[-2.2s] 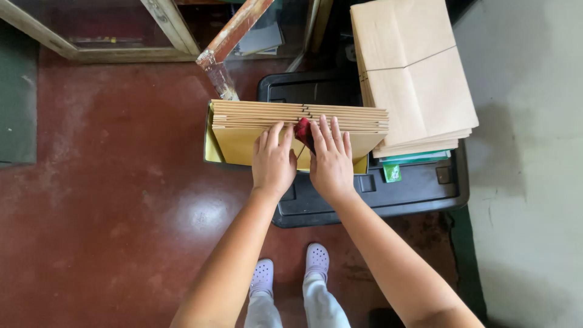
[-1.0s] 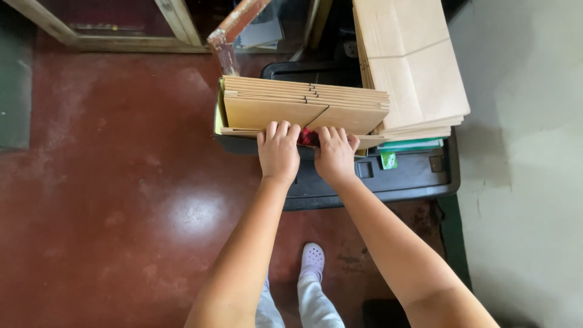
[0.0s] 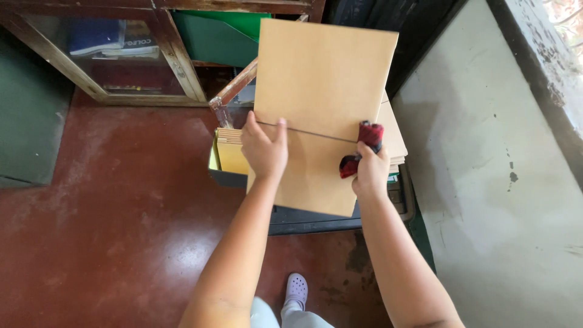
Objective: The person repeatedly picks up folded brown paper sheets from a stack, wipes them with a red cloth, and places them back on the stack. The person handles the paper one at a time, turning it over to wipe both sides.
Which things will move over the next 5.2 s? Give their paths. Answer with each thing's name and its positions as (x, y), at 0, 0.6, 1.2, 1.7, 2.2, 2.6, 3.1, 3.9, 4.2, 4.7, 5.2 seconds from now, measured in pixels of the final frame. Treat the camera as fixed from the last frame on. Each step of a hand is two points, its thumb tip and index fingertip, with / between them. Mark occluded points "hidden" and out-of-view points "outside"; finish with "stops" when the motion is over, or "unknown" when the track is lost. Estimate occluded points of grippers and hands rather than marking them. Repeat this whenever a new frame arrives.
red cloth: (366, 141) (287, 106) (257, 83) (285, 75) (272, 85) (283, 80) (271, 72) (309, 89) (348, 103) (318, 79) (338, 99)
brown paper envelope with cord: (319, 123) (288, 128) (304, 124) (330, 123) (329, 125) (296, 113) (290, 115) (293, 102) (290, 101) (302, 75) (289, 79)
left hand: (282, 119)/(254, 111) (241, 104)/(243, 118) (259, 112)/(267, 115) (295, 134)/(295, 118) (297, 134)/(290, 117) (269, 117)/(261, 104) (264, 117)/(258, 100) (260, 103)/(254, 90) (263, 91)/(257, 88) (249, 86)/(253, 83) (243, 93)/(245, 91)
right hand: (362, 141)/(367, 141) (289, 121)/(306, 92) (258, 105)/(251, 78) (287, 90)/(289, 61) (279, 97)/(271, 68) (284, 97)/(289, 69) (269, 83)/(272, 60) (304, 107)/(311, 83) (335, 112)/(354, 94) (308, 98)/(327, 67) (331, 113)/(347, 95)

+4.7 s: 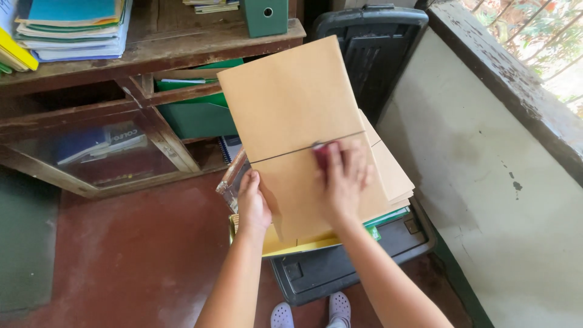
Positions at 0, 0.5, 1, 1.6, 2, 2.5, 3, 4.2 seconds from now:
red cloth: (322, 155) (343, 166) (298, 156) (293, 179) (347, 157) (319, 157) (315, 139) (382, 146)
brown paper envelope with cord: (302, 150) (289, 153) (317, 161) (300, 152) (298, 151) (295, 151) (308, 155) (310, 172)
left hand: (254, 172)/(257, 167) (248, 178)/(249, 174) (270, 175)/(269, 172) (255, 175)/(257, 171) (252, 173)/(253, 171) (250, 175)/(252, 173) (284, 178)/(285, 173) (263, 168)/(262, 169)
right hand: (316, 173)/(330, 144) (340, 180)/(351, 160) (302, 179)/(297, 153) (302, 201)/(289, 181) (342, 172)/(352, 148) (316, 178)/(316, 156) (311, 152)/(318, 132) (369, 154)/(388, 134)

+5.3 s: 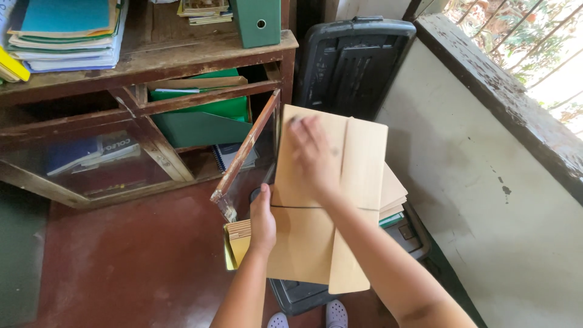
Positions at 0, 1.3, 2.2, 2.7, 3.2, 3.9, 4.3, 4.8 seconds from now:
red cloth: (297, 123) (340, 177) (295, 192) (286, 205) (318, 188) (312, 155) (320, 164) (340, 174)
brown paper envelope with cord: (326, 202) (306, 177) (317, 158) (301, 151) (300, 143) (319, 155) (306, 157) (304, 162)
left hand: (269, 186)/(280, 181) (256, 181)/(256, 177) (276, 186)/(270, 173) (265, 188)/(265, 177) (267, 180)/(259, 170) (274, 179)/(276, 174) (261, 178)/(261, 173) (258, 180)/(262, 175)
right hand: (299, 152)/(293, 126) (336, 205)/(334, 180) (306, 223)/(290, 198) (294, 232)/(284, 209) (318, 214)/(317, 191) (312, 178)/(312, 150) (321, 192)/(319, 163) (326, 202)/(324, 173)

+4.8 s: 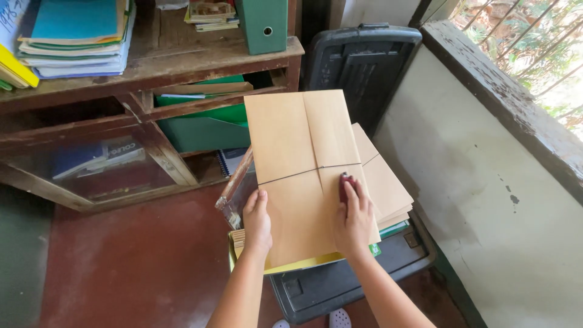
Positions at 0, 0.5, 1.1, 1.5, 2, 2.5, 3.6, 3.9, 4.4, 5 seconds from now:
red cloth: (345, 186) (348, 185) (279, 212) (287, 200) (271, 219) (269, 233) (339, 221) (332, 225) (332, 211) (359, 200)
brown paper envelope with cord: (308, 173) (305, 174) (319, 177) (314, 183) (312, 187) (300, 187) (295, 179) (313, 172) (344, 159) (339, 150)
left hand: (262, 191)/(266, 186) (262, 195)/(269, 190) (272, 199)/(273, 194) (272, 201)/(270, 197) (265, 203)/(272, 201) (253, 211)/(264, 206) (254, 206)/(236, 190) (294, 211)/(294, 210) (306, 207)/(293, 215) (314, 180)/(315, 177)
right hand: (331, 214)/(329, 185) (326, 221)/(323, 191) (283, 241)/(273, 215) (286, 231)/(283, 204) (278, 249)/(268, 221) (276, 266)/(265, 237) (325, 208)/(336, 201) (329, 200)/(334, 211) (337, 191)/(344, 202) (365, 181)/(352, 187)

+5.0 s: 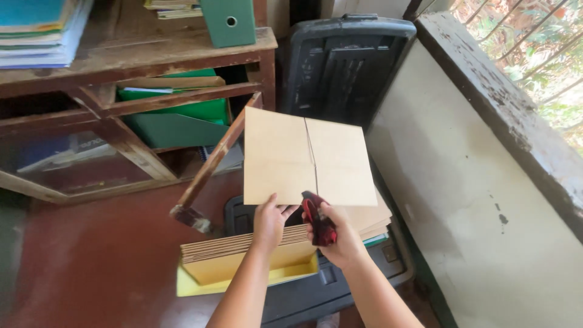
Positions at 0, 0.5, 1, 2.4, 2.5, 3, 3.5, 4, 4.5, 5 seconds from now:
red cloth: (319, 220) (364, 187) (386, 184) (341, 173) (341, 173) (331, 187) (277, 230) (252, 260) (255, 266) (257, 281)
brown paper envelope with cord: (308, 159) (348, 188) (347, 193) (333, 182) (333, 182) (339, 180) stops
brown paper envelope with cord: (246, 262) (246, 262) (246, 262) (246, 262) (246, 262) (246, 262) (246, 262) (246, 262) (246, 262) (258, 273)
left hand: (276, 192)/(279, 188) (279, 180)/(292, 184) (295, 166)/(296, 174) (331, 192)/(319, 171) (331, 191)/(319, 170) (317, 203)/(307, 178) (266, 248)/(250, 220) (239, 283)/(234, 254) (239, 287)/(236, 260) (239, 286)/(241, 278)
right hand: (326, 200)/(314, 204) (361, 192)/(371, 176) (383, 193)/(390, 190) (347, 185)/(349, 162) (348, 185)/(349, 163) (337, 202)/(339, 174) (287, 245)/(285, 215) (260, 278)/(261, 250) (264, 285)/(266, 256) (269, 297)/(266, 268)

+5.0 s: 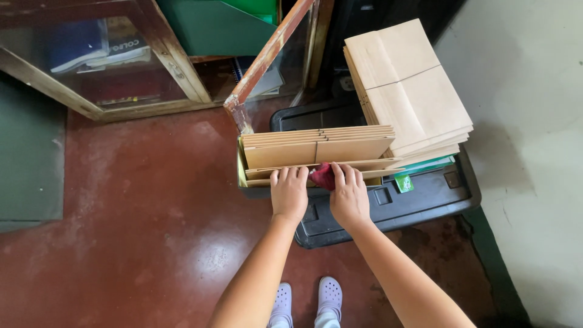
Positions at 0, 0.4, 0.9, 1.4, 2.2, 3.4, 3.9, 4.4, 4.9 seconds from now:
red cloth: (322, 176) (327, 181) (402, 120) (431, 115) (405, 83) (420, 84) (380, 63) (421, 55) (297, 78)
brown paper envelope with cord: (317, 175) (322, 182) (325, 109) (340, 118) (328, 179) (347, 156) (343, 158) (379, 140) (428, 95)
left hand: (303, 179)/(306, 172) (303, 189)/(305, 179) (331, 142)/(292, 112) (310, 141)/(263, 107) (297, 104)/(284, 117) (316, 84)/(301, 103) (323, 80)/(302, 95) (287, 81)/(231, 58) (291, 85)/(303, 91)
right hand: (333, 193)/(334, 162) (337, 194)/(335, 176) (386, 125)/(392, 114) (421, 118)/(429, 104) (425, 56)/(410, 73) (397, 117)/(412, 79) (372, 91)/(391, 36) (404, 49)/(419, 67) (307, 133)/(287, 86)

